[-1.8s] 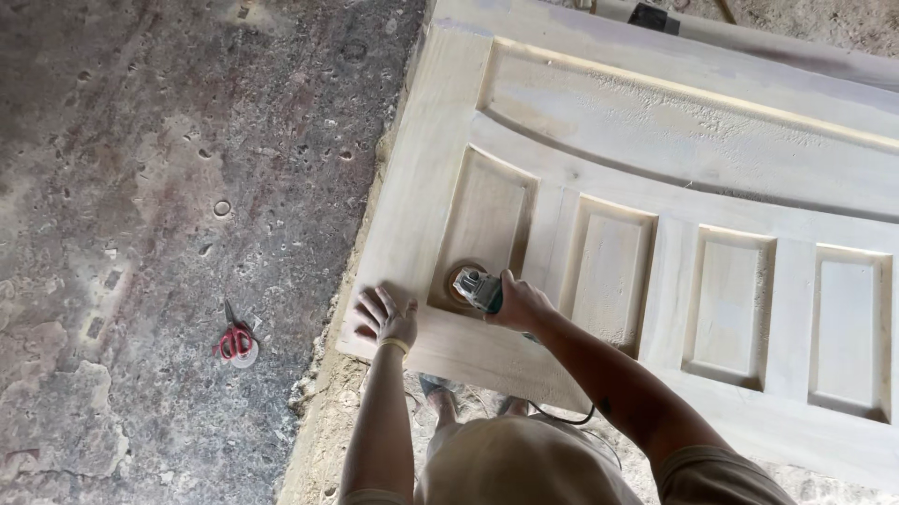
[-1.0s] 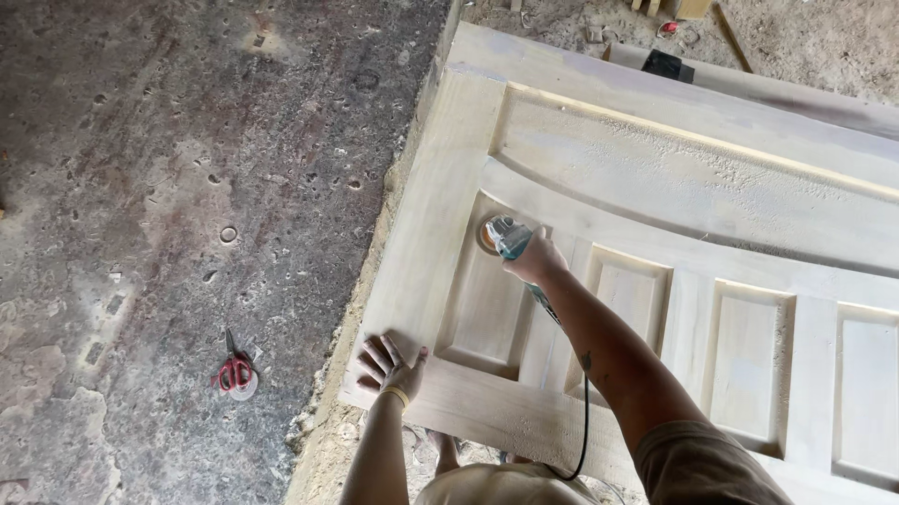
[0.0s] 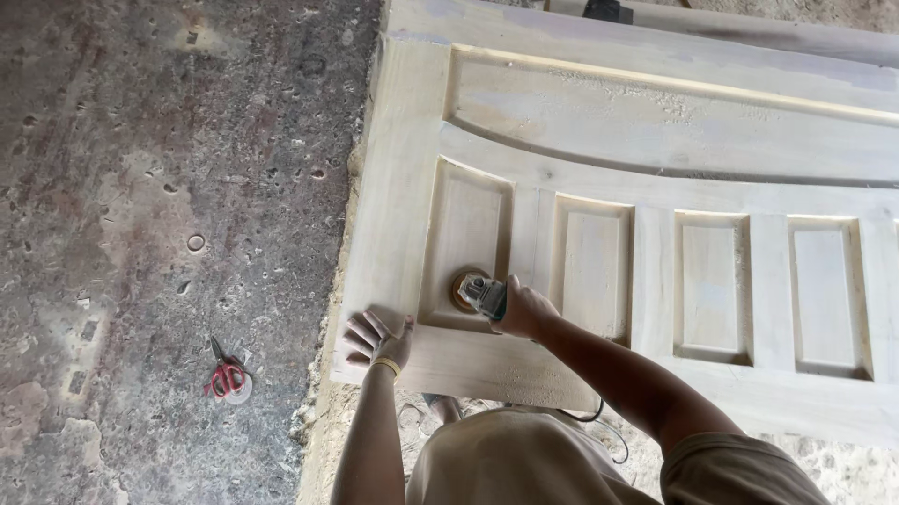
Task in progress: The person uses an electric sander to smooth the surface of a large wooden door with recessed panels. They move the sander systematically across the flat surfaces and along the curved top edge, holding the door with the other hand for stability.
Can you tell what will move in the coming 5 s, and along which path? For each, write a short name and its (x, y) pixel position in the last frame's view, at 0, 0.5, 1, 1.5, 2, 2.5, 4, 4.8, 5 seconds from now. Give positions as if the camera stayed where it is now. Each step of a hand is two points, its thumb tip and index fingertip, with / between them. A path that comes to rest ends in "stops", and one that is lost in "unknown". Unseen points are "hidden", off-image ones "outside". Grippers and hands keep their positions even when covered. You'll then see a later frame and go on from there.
teal and silver electric sander: (483, 295) (494, 232) (465, 295) (498, 225) (464, 295) (616, 348) (605, 245) (585, 250) (600, 234)
left hand: (411, 318)/(363, 312) (413, 326)/(365, 320) (415, 326)/(365, 319) (428, 333)/(367, 320) (409, 321)/(365, 319) (410, 333)/(390, 306) (509, 345)/(469, 314) (504, 329)/(468, 312) (505, 329)/(468, 311)
right hand: (494, 325)/(509, 288) (486, 253)/(520, 233) (479, 321)/(493, 284) (495, 247)/(526, 222) (470, 328)/(493, 289) (609, 377)/(645, 356) (608, 270)/(629, 240) (593, 276)/(612, 240) (603, 259)/(625, 230)

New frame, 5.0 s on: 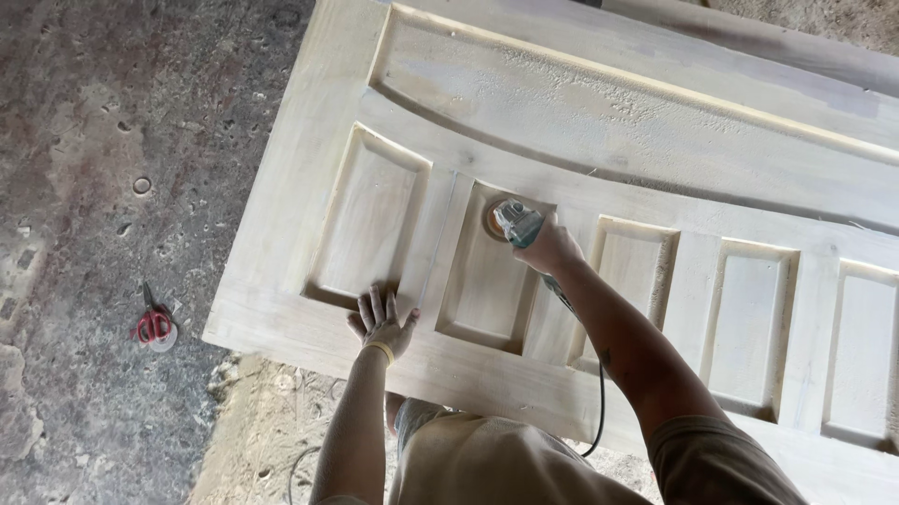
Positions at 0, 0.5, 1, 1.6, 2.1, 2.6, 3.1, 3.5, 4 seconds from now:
teal and silver electric sander: (520, 226) (518, 275) (522, 268) (513, 315) (492, 317) (486, 250) (511, 238) (503, 316) (666, 352)
left hand: (417, 313)/(387, 291) (416, 311)/(387, 289) (417, 312)/(389, 290) (416, 311)/(386, 289) (414, 310)/(385, 286) (418, 312)/(388, 288) (414, 310)/(385, 288) (405, 311)/(375, 292) (542, 347)/(510, 317)
right hand: (517, 252)/(547, 225) (521, 308)/(546, 275) (525, 302)/(550, 268) (515, 345)/(543, 319) (487, 352)/(520, 323) (482, 280)/(516, 259) (502, 265)/(537, 248) (505, 351)/(530, 313) (669, 381)/(690, 349)

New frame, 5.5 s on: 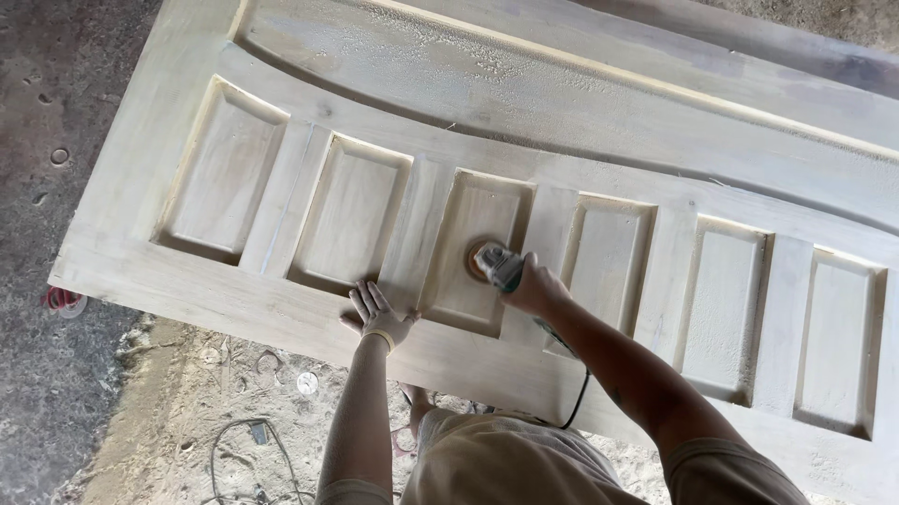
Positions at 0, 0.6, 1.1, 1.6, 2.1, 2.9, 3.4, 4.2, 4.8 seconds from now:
teal and silver electric sander: (500, 267) (506, 265) (477, 294) (495, 232) (468, 304) (513, 211) (503, 271) (568, 347) (608, 334)
left hand: (420, 312)/(367, 282) (415, 295)/(372, 280) (411, 292)/(374, 279) (417, 294)/(376, 281) (413, 292)/(376, 282) (426, 298)/(378, 281) (427, 297)/(381, 281) (475, 324)/(471, 287) (520, 325)/(483, 295)
right hand: (502, 297)/(527, 264) (511, 294)/(534, 262) (488, 323)/(505, 288) (493, 261)/(522, 234) (478, 331)/(496, 295) (509, 237)/(540, 215) (506, 307)/(530, 273) (552, 377)/(589, 360) (616, 367)/(632, 334)

